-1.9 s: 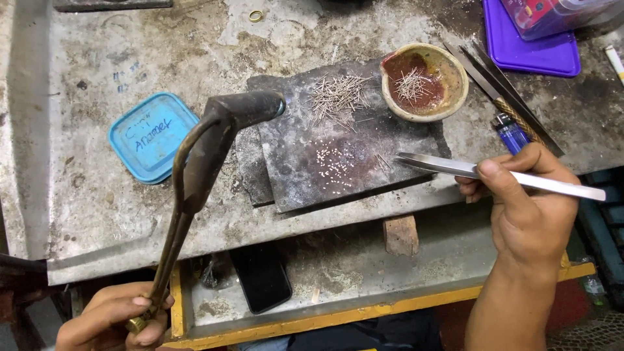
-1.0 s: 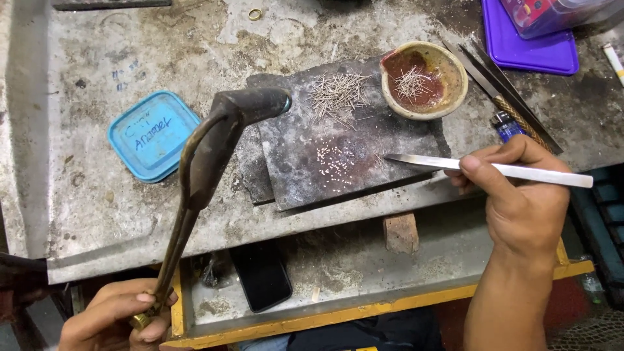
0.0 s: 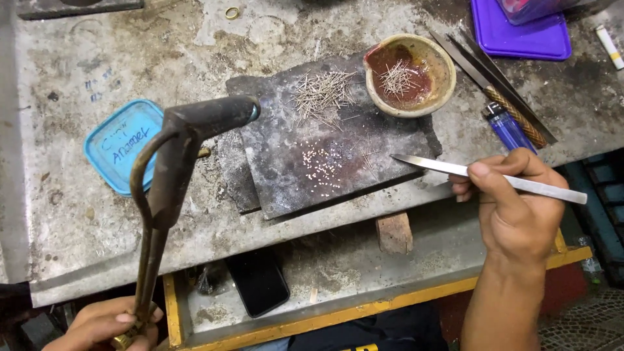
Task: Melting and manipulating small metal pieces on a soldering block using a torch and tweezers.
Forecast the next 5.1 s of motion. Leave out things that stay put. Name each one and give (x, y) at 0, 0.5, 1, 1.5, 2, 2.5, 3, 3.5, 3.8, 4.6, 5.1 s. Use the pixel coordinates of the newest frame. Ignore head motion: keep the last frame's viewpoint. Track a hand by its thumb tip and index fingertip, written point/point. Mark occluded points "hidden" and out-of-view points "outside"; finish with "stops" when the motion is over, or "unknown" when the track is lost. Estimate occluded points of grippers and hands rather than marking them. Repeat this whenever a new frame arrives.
brass gas torch: (164, 200) (155, 199) (162, 203) (175, 202) (170, 203) (171, 203) (169, 206) (177, 207) (176, 206) (256, 234) (266, 225)
long steel tweezers: (489, 176) (507, 176) (490, 150) (511, 148) (531, 120) (487, 144) (474, 136) (426, 66) (479, 98) (452, 156) (449, 157)
left hand: (148, 338)/(143, 310) (131, 316)/(156, 318) (145, 341)/(148, 320) (153, 337)/(142, 316) (152, 339)/(144, 317) (154, 338)/(147, 316) (152, 340)/(140, 317) (130, 349)/(134, 319) (125, 350)/(132, 323) (186, 325)/(184, 310) (205, 304)/(200, 292)
right hand: (475, 166)/(492, 177) (492, 162)/(510, 175) (458, 167)/(478, 147) (468, 153)/(499, 143) (517, 107)/(542, 115) (459, 128)/(479, 146) (440, 121)/(464, 141) (396, 89)/(414, 99) (423, 101)/(455, 111) (439, 146)/(457, 153) (436, 148)/(455, 155)

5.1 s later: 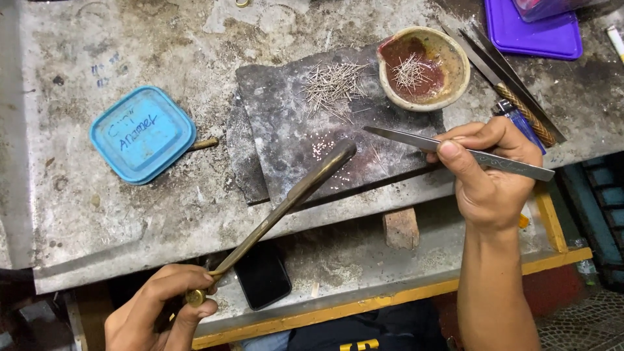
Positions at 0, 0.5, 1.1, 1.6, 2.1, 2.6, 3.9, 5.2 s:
brass gas torch: (272, 216) (275, 214) (274, 211) (267, 213) (225, 195) (232, 200) (276, 221) (276, 215)
long steel tweezers: (458, 152) (458, 153) (455, 152) (486, 145) (513, 160) (500, 106) (454, 162) (451, 162)
left hand: (211, 294)/(206, 281) (213, 289)/(210, 275) (214, 286)/(208, 273) (204, 292)/(199, 280) (164, 311)/(162, 302) (158, 313)/(164, 302) (214, 297)/(210, 288) (216, 289)/(212, 280)
right hand: (445, 142)/(464, 149) (441, 143)/(460, 150) (439, 144)/(459, 150) (484, 133)/(496, 145) (478, 135)/(503, 152) (441, 104)/(469, 111) (442, 150)/(457, 159) (437, 150)/(456, 159)

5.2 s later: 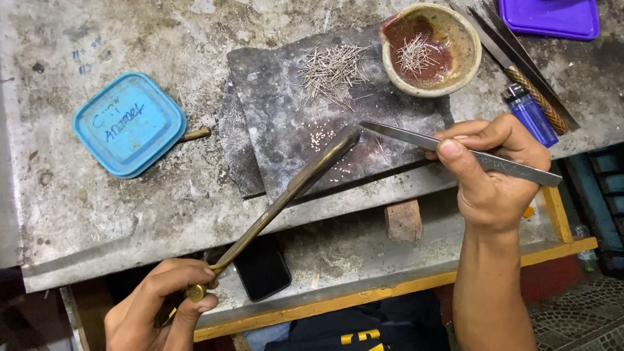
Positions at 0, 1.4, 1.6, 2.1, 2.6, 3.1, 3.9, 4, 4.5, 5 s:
brass gas torch: (274, 208) (233, 199) (223, 197) (264, 226) (277, 218) (279, 213) (278, 212) (276, 215) (239, 201) (223, 198)
long steel tweezers: (460, 151) (501, 70) (429, 39) (493, 144) (471, 150) (469, 152) (468, 152) (468, 152) (558, 78) (515, 186)
left hand: (212, 287)/(207, 277) (156, 309)/(167, 297) (160, 315)/(165, 303) (193, 312)/(193, 298) (214, 295)/(211, 286) (216, 288)/(212, 279) (211, 291)/(212, 278) (213, 292)/(211, 279) (173, 317)/(175, 294) (177, 323)/(170, 302)
right hand: (445, 138)/(465, 147) (433, 90)/(474, 94) (409, 84)/(430, 85) (472, 129)/(489, 146) (455, 140)/(474, 146) (452, 141)/(475, 147) (449, 139)/(472, 146) (450, 139)/(473, 146) (534, 46)/(551, 65) (464, 162)/(502, 166)

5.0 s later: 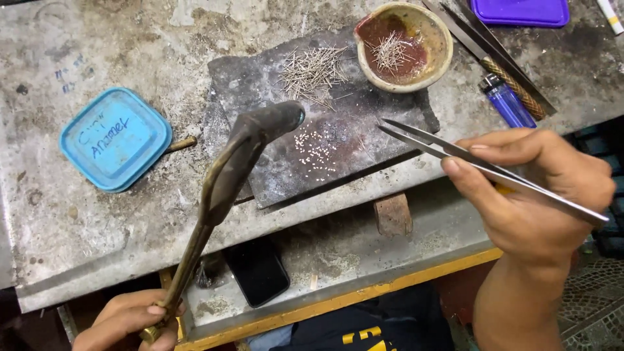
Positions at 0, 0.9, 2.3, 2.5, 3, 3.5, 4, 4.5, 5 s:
brass gas torch: (215, 205) (266, 216) (273, 217) (275, 217) (269, 218) (221, 204) (225, 209) (228, 209) (263, 219)
long steel tweezers: (492, 172) (463, 191) (448, 160) (449, 160) (450, 160) (509, 120) (459, 191) (453, 195) (490, 194)
left hand: (177, 332)/(168, 312) (207, 300)/(203, 289) (210, 291)/(208, 283) (212, 293)/(210, 284) (205, 299)/(204, 288) (171, 326)/(166, 309) (176, 330)/(171, 315) (161, 327)/(167, 309) (199, 308)/(197, 296)
right hand: (443, 151)/(479, 152) (452, 178)/(470, 186) (434, 147)/(451, 158) (435, 147)/(452, 157) (439, 146)/(454, 157) (476, 106)/(510, 110) (418, 170)/(447, 179) (414, 171)/(441, 183) (473, 180)/(495, 189)

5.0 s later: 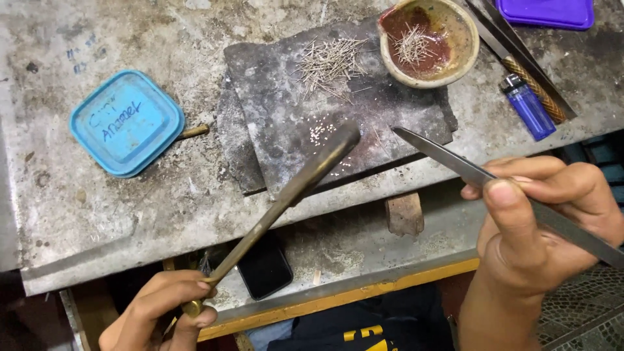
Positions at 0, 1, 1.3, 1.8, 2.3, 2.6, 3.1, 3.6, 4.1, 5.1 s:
brass gas torch: (273, 212) (277, 216) (278, 216) (279, 214) (280, 214) (280, 215) (246, 198) (237, 195) (248, 201) (272, 218)
long steel tweezers: (510, 196) (468, 158) (466, 159) (467, 159) (466, 160) (466, 160) (534, 111) (501, 184) (464, 199) (462, 160)
left hand: (207, 299)/(204, 287) (209, 298)/(206, 286) (208, 295)/(206, 284) (211, 293)/(207, 282) (211, 291)/(209, 282) (211, 293)/(210, 282) (174, 306)/(185, 296) (174, 311)/(177, 295) (174, 305)/(183, 293) (207, 301)/(203, 285)
right hand: (492, 180)/(514, 191) (451, 148)/(471, 155) (451, 146)/(471, 155) (452, 148)/(474, 156) (451, 148)/(472, 157) (453, 149)/(474, 158) (519, 84)/(537, 106) (459, 159)/(491, 161) (418, 169)/(451, 189) (449, 148)/(464, 155)

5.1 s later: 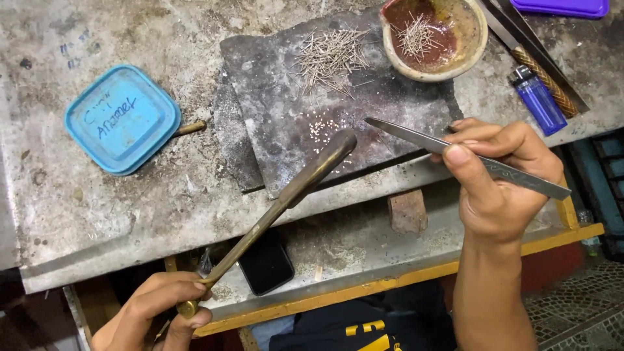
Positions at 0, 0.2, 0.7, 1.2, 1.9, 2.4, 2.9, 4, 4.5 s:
brass gas torch: (269, 215) (269, 212) (271, 211) (273, 210) (273, 211) (261, 210) (237, 194) (249, 202) (273, 212)
long steel tweezers: (467, 157) (466, 156) (462, 155) (463, 155) (461, 157) (496, 139) (503, 185) (476, 215) (514, 207)
left hand: (203, 301)/(199, 284) (204, 292)/(202, 282) (204, 292)/(201, 282) (204, 294)/(201, 281) (202, 295)/(201, 281) (191, 301)/(189, 288) (172, 308)/(177, 294) (173, 307)/(182, 292) (209, 297)/(206, 285)
right hand: (453, 144)/(469, 151) (450, 144)/(468, 150) (447, 142)/(467, 151) (447, 144)/(466, 150) (446, 143)/(466, 150) (489, 127)/(504, 139) (452, 168)/(495, 160) (431, 191)/(461, 204) (488, 190)/(508, 202)

